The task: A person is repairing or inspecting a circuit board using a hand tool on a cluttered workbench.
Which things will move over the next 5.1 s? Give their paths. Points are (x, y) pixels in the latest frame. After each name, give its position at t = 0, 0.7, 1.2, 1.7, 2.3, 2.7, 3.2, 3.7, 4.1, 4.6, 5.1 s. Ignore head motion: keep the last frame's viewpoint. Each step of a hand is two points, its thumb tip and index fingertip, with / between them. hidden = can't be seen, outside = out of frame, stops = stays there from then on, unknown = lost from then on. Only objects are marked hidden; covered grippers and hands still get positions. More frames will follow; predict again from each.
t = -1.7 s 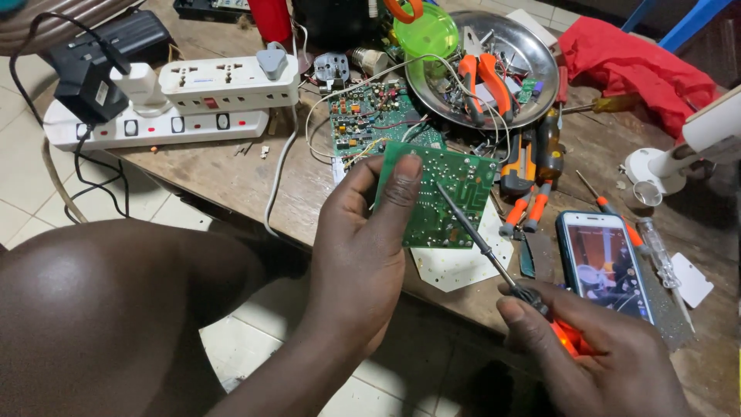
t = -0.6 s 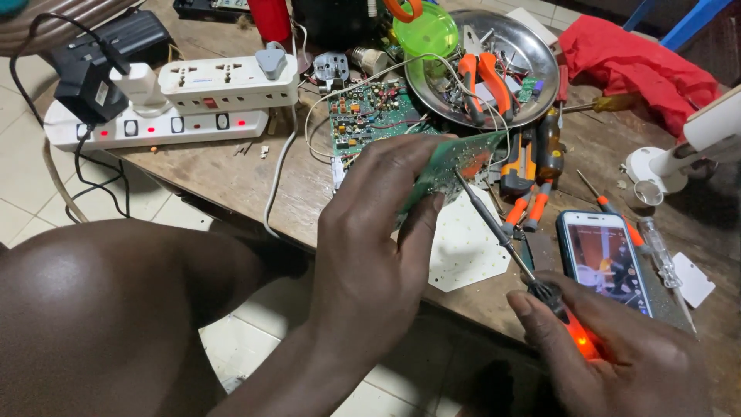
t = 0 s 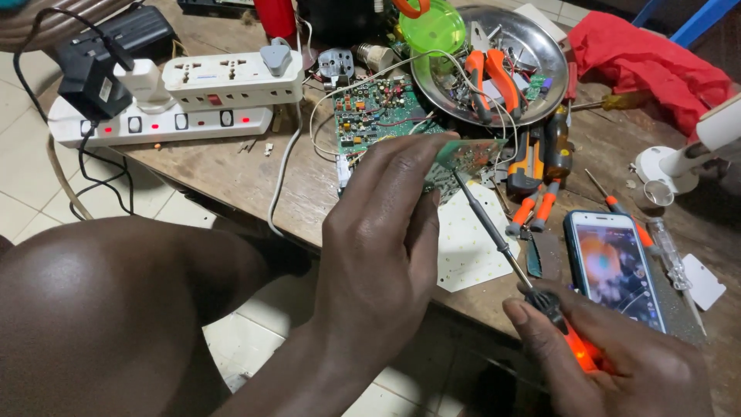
small green circuit board: (459, 167) (461, 170) (459, 172) (451, 176) (454, 179) (460, 185) (459, 184) (458, 185) (454, 183) stops
soldering iron with orange handle: (544, 303) (550, 306) (551, 305) (547, 306) (551, 307) (554, 305) (555, 303) stops
left hand: (420, 195)/(450, 139) (425, 191)/(448, 133) (426, 189)/(447, 131) (430, 191)/(430, 126) (433, 191)/(428, 125) (441, 195)/(436, 134) (444, 196)/(429, 136) (445, 197)/(431, 139) (440, 200)/(447, 135) stops
right hand: (515, 306)/(529, 281) (523, 302)/(531, 288) (528, 304)/(535, 286) (520, 306)/(528, 291) (520, 308)/(528, 287) (524, 311)/(531, 286) (531, 306)/(537, 285) (537, 304)/(550, 276) (538, 303)/(556, 278) (535, 301)/(545, 284) (541, 302)/(539, 286)

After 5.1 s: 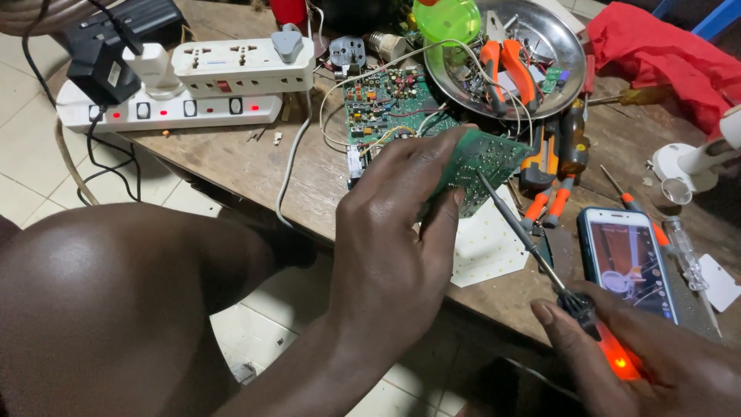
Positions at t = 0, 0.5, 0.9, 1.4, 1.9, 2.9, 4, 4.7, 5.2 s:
small green circuit board: (477, 170) (472, 173) (475, 174) (476, 171) (472, 182) (501, 203) (605, 304) (601, 301) (609, 299)
soldering iron with orange handle: (575, 305) (573, 307) (574, 308) (567, 308) (568, 307) (623, 298) (706, 334) (693, 351) (704, 374)
left hand: (453, 189)/(469, 124) (451, 191)/(460, 123) (451, 191)/(461, 123) (445, 190)/(466, 125) (454, 189)/(442, 130) (477, 206)/(470, 153) (530, 300)/(614, 284) (538, 301)/(613, 273) (505, 321)/(616, 275)
right hand: (556, 300)/(554, 283) (551, 302)/(559, 284) (549, 302)/(555, 284) (545, 303)/(546, 285) (543, 305)/(546, 283) (584, 289)/(588, 283) (684, 286)/(654, 307) (682, 281)/(652, 317) (712, 296)/(734, 330)

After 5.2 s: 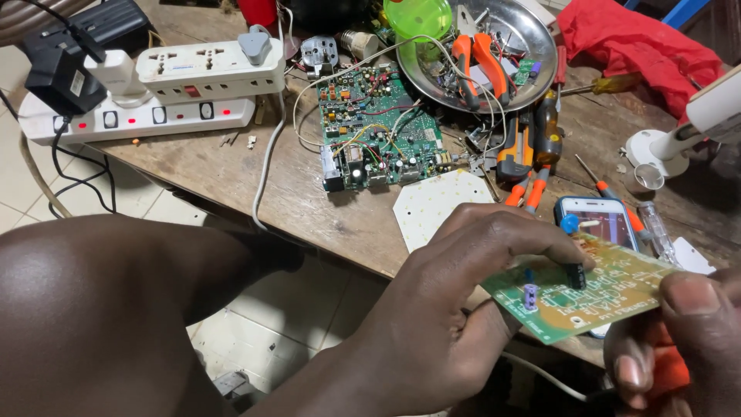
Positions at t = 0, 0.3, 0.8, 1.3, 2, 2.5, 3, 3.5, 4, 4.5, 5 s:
small green circuit board: (577, 284) (574, 280) (528, 236) (456, 187) (456, 185) (433, 164) (429, 160) (429, 163) (427, 162) (425, 157) (429, 155)
soldering iron with orange handle: (674, 353) (670, 360) (672, 278) (579, 296) (571, 293) (538, 280) (533, 276) (538, 278) (533, 284) (536, 286) (542, 288)
left hand: (473, 312)/(575, 258) (467, 309)/(577, 255) (499, 234)/(507, 209) (433, 181)/(448, 162) (442, 183)/(453, 164) (429, 178)/(423, 140) (423, 176)/(412, 133) (424, 175)/(415, 133) (414, 170)/(411, 129) (414, 169)/(406, 92) (414, 171)/(423, 95)
right hand: (678, 275)/(701, 308) (671, 281)/(701, 320) (687, 284)/(609, 260) (548, 304)/(555, 282) (542, 306)/(556, 274) (509, 291)/(535, 268) (507, 285)/(526, 257) (513, 285)/(531, 256) (505, 298)/(525, 271) (509, 295)/(527, 272) (519, 287)/(530, 275)

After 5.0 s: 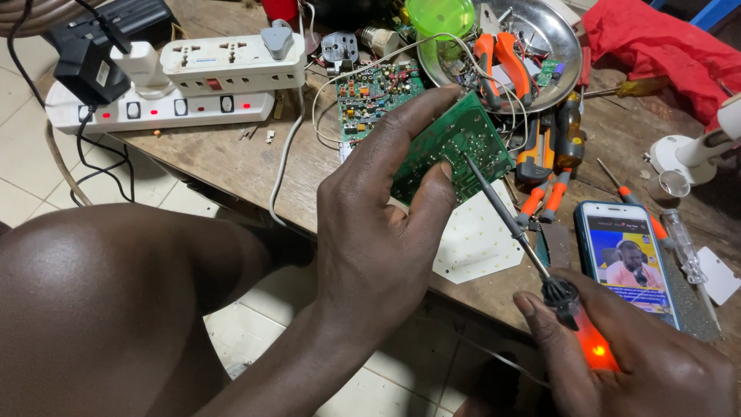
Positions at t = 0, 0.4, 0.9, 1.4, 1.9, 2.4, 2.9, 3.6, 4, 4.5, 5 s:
small green circuit board: (454, 155) (452, 154) (449, 163) (449, 166) (448, 165) (447, 170) (486, 190) (594, 290) (588, 319) (626, 353) (633, 370)
soldering iron with orange handle: (559, 293) (561, 293) (561, 294) (558, 294) (561, 294) (567, 292) (593, 279) (676, 260) (632, 256) (645, 256) (659, 257)
left hand: (438, 171)/(450, 94) (435, 169)/(449, 97) (435, 164)/(439, 103) (436, 168)/(441, 111) (437, 168)/(443, 111) (435, 169)/(432, 111) (474, 211)/(457, 173) (569, 292)/(608, 283) (564, 304)/(600, 275) (615, 349)/(654, 308) (628, 327)/(662, 293)
right hand: (536, 290)/(547, 279) (541, 287)/(545, 284) (537, 293)/(550, 286) (535, 289)/(547, 289) (536, 292)/(546, 282) (542, 290)/(558, 259) (563, 278)/(558, 264) (637, 272)/(627, 286) (626, 283)/(607, 263) unknown

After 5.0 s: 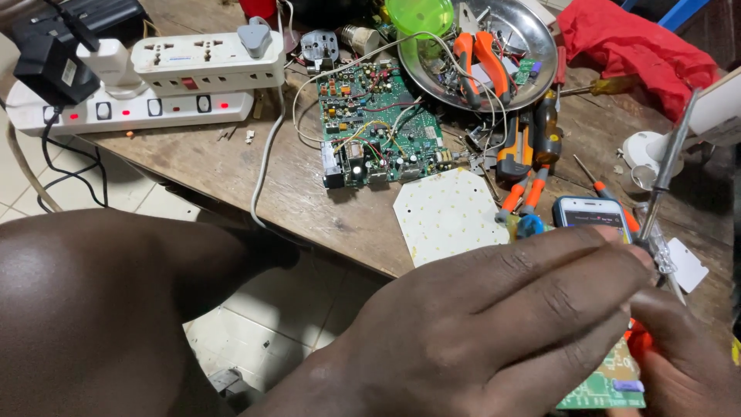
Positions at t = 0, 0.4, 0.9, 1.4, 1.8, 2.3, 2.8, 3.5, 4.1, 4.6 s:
small green circuit board: (602, 368) (586, 314) (452, 197) (429, 175) (431, 174) (438, 171) (444, 172) (449, 181) (511, 243) (483, 209)
soldering iron with orange handle: (630, 252) (641, 252) (595, 267) (527, 287) (524, 288) (541, 296) (550, 298) (541, 292) (631, 259) (625, 253)
left hand: (596, 327)/(629, 291) (566, 305)/(611, 285) (435, 189)/(441, 171) (407, 172)/(411, 147) (417, 170)/(427, 151) (428, 171)/(432, 146) (431, 170)/(435, 147) (414, 174)/(400, 161) (476, 244)/(464, 205) (445, 207)/(450, 188)

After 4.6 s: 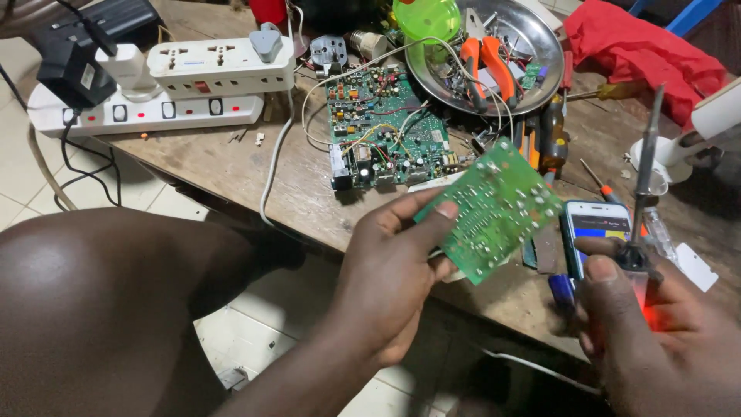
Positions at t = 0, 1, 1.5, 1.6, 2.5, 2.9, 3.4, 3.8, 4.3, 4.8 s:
small green circuit board: (491, 211) (480, 152) (481, 152) (482, 151) (481, 139) (478, 140) (453, 169) (537, 248) (503, 229) (481, 238)
soldering iron with orange handle: (633, 256) (525, 290) (527, 291) (527, 291) (519, 301) (517, 300) (539, 290) (678, 268) (639, 237) (615, 236)
left hand: (453, 208)/(459, 190) (430, 177)/(438, 140) (432, 176)/(443, 143) (434, 176)/(445, 142) (435, 177)/(450, 134) (432, 177)/(448, 136) (413, 178)/(417, 159) (490, 234)/(503, 224) (209, 119)/(220, 92) (250, 114)/(242, 60)
right hand: (593, 257)/(573, 252) (526, 297)/(494, 331) (530, 298)/(494, 326) (529, 299)/(494, 328) (528, 306)/(481, 343) (522, 303)/(478, 341) (527, 307)/(495, 319) (595, 256)/(603, 282) (555, 232)/(582, 269) (532, 242)/(570, 275)

